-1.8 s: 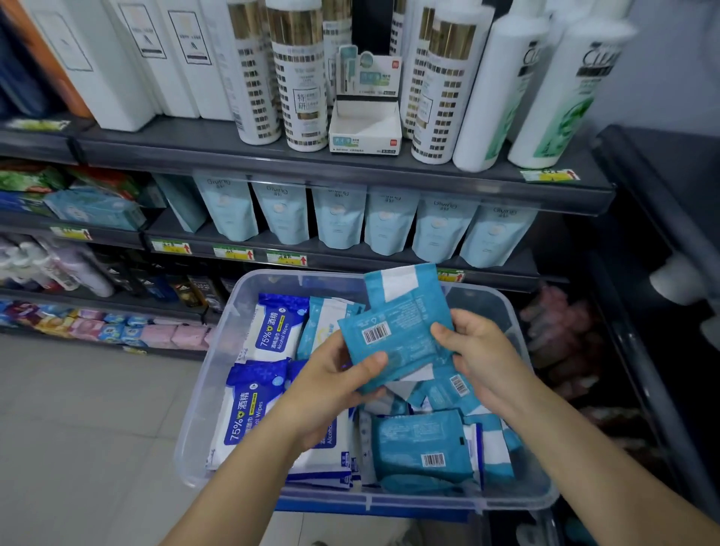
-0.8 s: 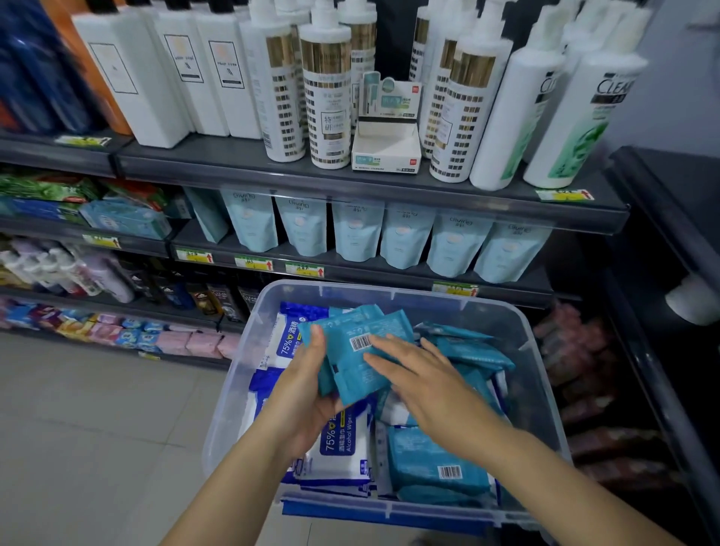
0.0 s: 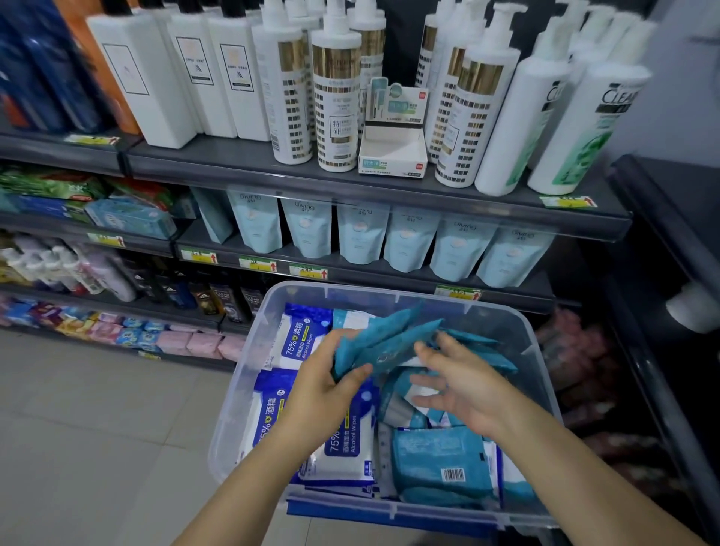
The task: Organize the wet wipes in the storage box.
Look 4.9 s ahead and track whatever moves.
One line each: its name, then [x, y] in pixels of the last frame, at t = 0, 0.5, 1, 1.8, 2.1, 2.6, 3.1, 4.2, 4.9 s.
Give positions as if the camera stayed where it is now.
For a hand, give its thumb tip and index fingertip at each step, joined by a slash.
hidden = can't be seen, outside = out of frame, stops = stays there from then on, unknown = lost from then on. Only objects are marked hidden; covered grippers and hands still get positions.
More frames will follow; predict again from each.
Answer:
stack of teal wet wipe packs: [377, 338] [387, 361] [391, 347] [379, 345] [373, 356] [359, 352] [356, 355] stops
teal wet wipe pack: [399, 347] [395, 361] [406, 390] [452, 316] [379, 355] [359, 352] [356, 355] hidden hidden
teal wet wipe pack: [467, 338] [467, 338] [467, 338] [467, 338] [467, 338] [451, 328] [457, 320] [368, 354] [367, 349]
teal wet wipe pack: hidden hidden hidden hidden hidden hidden hidden [453, 346] [473, 316]
blue and white alcohol wipe pack: hidden hidden hidden hidden hidden [421, 348] [421, 348] [421, 348] [445, 362]
left hand: [366, 364]/[371, 338] [334, 384]/[379, 342] [407, 397]/[382, 339] [374, 353]/[380, 341] [387, 347]/[384, 335] [368, 341]/[358, 329] [363, 346]/[353, 333] [372, 357]/[356, 341] [373, 353]/[352, 337]
right hand: [411, 341]/[410, 330] [413, 359]/[410, 336] [418, 361]/[413, 335] [458, 332]/[455, 318] [391, 357]/[387, 344] [438, 333]/[451, 312] [461, 316]/[455, 314] [448, 351]/[455, 324] [473, 327]/[475, 322]

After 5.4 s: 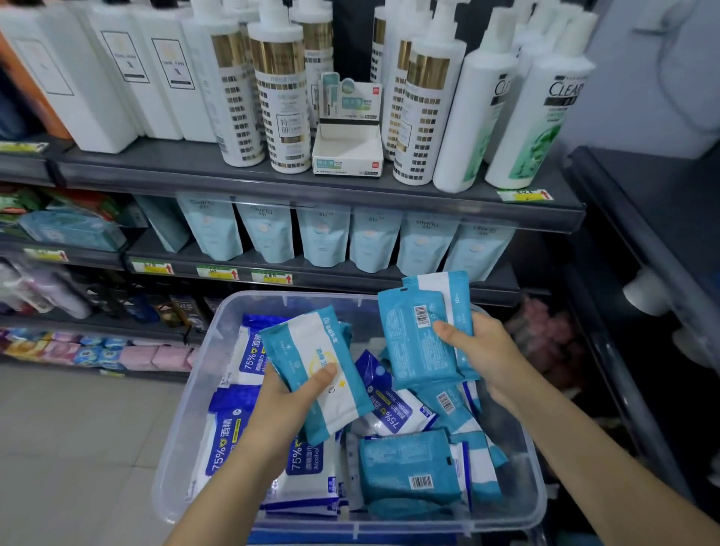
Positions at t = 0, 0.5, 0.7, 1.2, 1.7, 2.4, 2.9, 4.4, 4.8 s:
stack of teal wet wipe packs: [316, 373] [323, 373] [322, 375] [306, 376] [304, 376] [316, 391] [310, 391] [323, 376] [328, 389]
teal wet wipe pack: [316, 373] [318, 375] [317, 374] [292, 381] [290, 382] [304, 397] [298, 398] [278, 361] hidden
teal wet wipe pack: [416, 337] [364, 357] [361, 359] [344, 362] [337, 361] [359, 386] [348, 390] hidden hidden
teal wet wipe pack: [453, 315] [375, 334] [374, 338] [409, 313] [391, 349] [384, 338] [374, 356] [345, 375] [335, 397]
left hand: [334, 370]/[318, 353] [349, 368]/[325, 339] [362, 379]/[329, 341] [327, 368]/[314, 349] [323, 363]/[316, 345] [337, 387]/[324, 359] [328, 386]/[322, 358] [303, 353]/[305, 336] [338, 363]/[319, 342]
right hand: [431, 324]/[430, 316] [366, 338]/[366, 352] [368, 363]/[365, 348] [402, 326]/[405, 306] [392, 345]/[384, 335] [384, 338]/[379, 324] [375, 355]/[367, 345] [351, 353]/[345, 335] [337, 374]/[327, 346]

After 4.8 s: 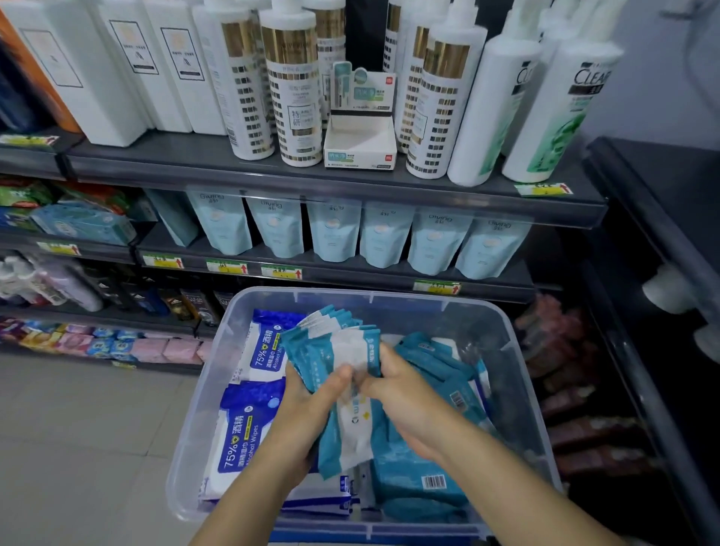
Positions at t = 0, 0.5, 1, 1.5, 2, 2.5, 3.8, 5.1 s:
stack of teal wet wipe packs: [341, 388] [310, 371] [318, 375] [322, 379] [309, 387] [310, 392] [286, 374] [292, 376]
teal wet wipe pack: [348, 396] [313, 373] [320, 377] [325, 382] [312, 390] [311, 395] hidden hidden
teal wet wipe pack: [433, 357] [425, 353] [431, 343] [415, 323] [394, 331] [389, 407] [290, 376] [300, 375]
blue and white alcohol wipe pack: [408, 409] [408, 409] [408, 409] [408, 409] [408, 409] [408, 409] [423, 363] [421, 467]
left hand: [352, 363]/[331, 340] [314, 354]/[301, 342] [318, 357]/[308, 341] [322, 357]/[311, 339] [305, 364]/[298, 347] [310, 364]/[309, 344] [294, 360]/[272, 336] [308, 360]/[281, 345]
right hand: [350, 373]/[339, 345] [425, 359]/[435, 330] [440, 336]/[437, 335] [417, 333]/[409, 312] [400, 349]/[391, 316] [388, 384]/[370, 357] [430, 351]/[424, 338] [412, 378]/[381, 358]

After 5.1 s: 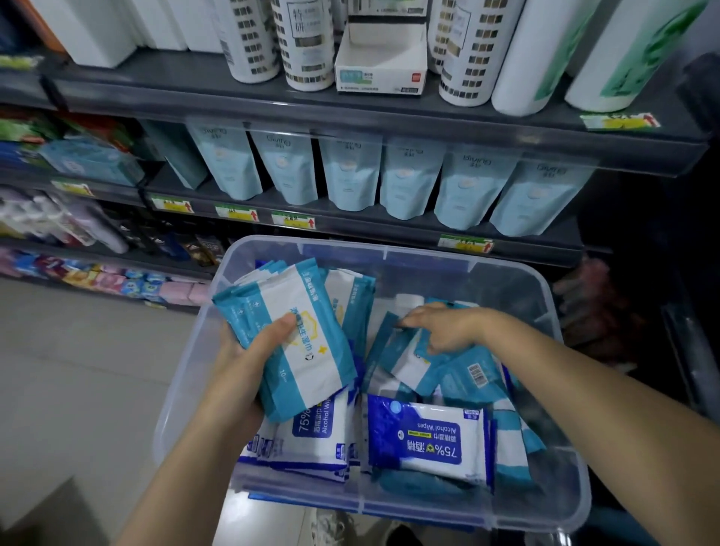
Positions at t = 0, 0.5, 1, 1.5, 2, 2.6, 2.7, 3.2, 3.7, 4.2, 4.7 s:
stack of teal wet wipe packs: [287, 338] [300, 330] [294, 335] [287, 347] [284, 346] [312, 348] [321, 340] [329, 320] [306, 318] [279, 327] [271, 334]
teal wet wipe pack: [289, 340] [302, 332] [295, 337] [292, 376] [280, 357] hidden hidden hidden hidden hidden hidden
teal wet wipe pack: [422, 356] [431, 331] [405, 305] [311, 311] [337, 319] [342, 339] [348, 334] [331, 320] [307, 318] [279, 327] [271, 334]
teal wet wipe pack: [386, 360] [386, 360] [386, 360] [386, 360] [386, 360] [386, 360] [386, 360] [386, 360] [386, 360] [400, 333] [402, 327]
left hand: [302, 322]/[278, 302] [310, 311]/[288, 287] [295, 314]/[279, 289] [272, 327]/[283, 296] [269, 320]/[281, 295] [303, 326]/[284, 286] [287, 312]/[286, 285] [268, 285]/[326, 277] [299, 301]/[285, 280] [270, 312]/[262, 290] [261, 316]/[251, 290]
right hand: [426, 345]/[395, 320] [435, 333]/[437, 311] [418, 292]/[409, 300] [295, 297]/[353, 197] [339, 311]/[347, 257] [334, 318]/[345, 222] [341, 311]/[359, 232] [334, 284]/[340, 246] [404, 274]/[397, 267] [400, 341]/[420, 296] [408, 328]/[413, 305]

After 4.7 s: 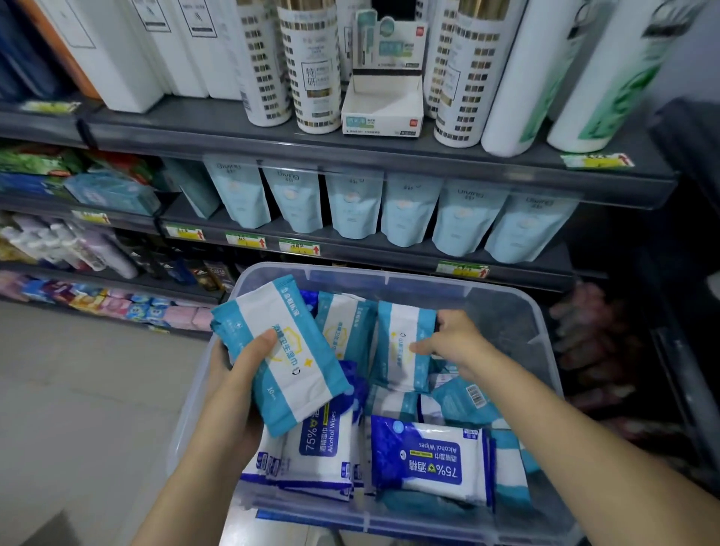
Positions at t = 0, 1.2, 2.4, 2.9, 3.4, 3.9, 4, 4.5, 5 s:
stack of teal wet wipe packs: [282, 353] [278, 378] [267, 350] [270, 354] [287, 349] [351, 353] [356, 355] [366, 349] [438, 355]
teal wet wipe pack: [282, 353] [300, 385] hidden hidden hidden hidden hidden hidden hidden
teal wet wipe pack: [404, 347] [336, 343] [269, 351] [271, 356] [292, 348] hidden hidden hidden hidden
teal wet wipe pack: [391, 404] hidden [393, 379] [398, 384] [419, 302] [382, 343] [388, 347] [401, 343] [453, 351]
left hand: [275, 337]/[264, 313] [303, 346]/[258, 302] [259, 336]/[229, 313] [262, 343]/[232, 317] [289, 330]/[249, 303] [352, 328]/[316, 296] [358, 328]/[323, 298] [340, 306]/[307, 293] [411, 329]/[380, 315]
right hand: [409, 349]/[413, 328] [337, 336]/[361, 261] [407, 354]/[389, 329] [403, 374]/[394, 353] [418, 294]/[427, 287] [379, 326]/[382, 307] [385, 331]/[386, 314] [391, 344]/[381, 328] [444, 346]/[421, 330]

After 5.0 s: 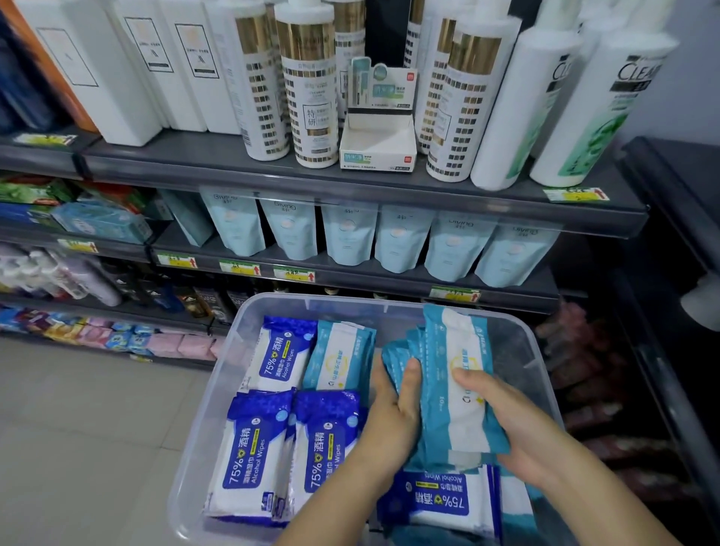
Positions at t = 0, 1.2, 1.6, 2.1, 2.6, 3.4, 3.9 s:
stack of teal wet wipe packs: [448, 388] [407, 362] [399, 361] stops
teal wet wipe pack: [461, 383] [409, 359] [400, 358] [406, 361] stops
blue and white alcohol wipe pack: [435, 496] [435, 496] [435, 496] [435, 496] [435, 496] [433, 491] [406, 437]
left hand: [416, 359]/[382, 344] [402, 325]/[388, 349] [367, 334]/[360, 332] [386, 354]/[376, 343] [378, 348]/[364, 332] [366, 402]/[364, 375] [402, 444]/[399, 410]
right hand: [450, 377]/[425, 360] [400, 354]/[396, 347] [386, 351]/[384, 348] [411, 346]/[418, 338] [441, 355]/[448, 334] [434, 481]/[437, 447] [400, 417]/[397, 379]

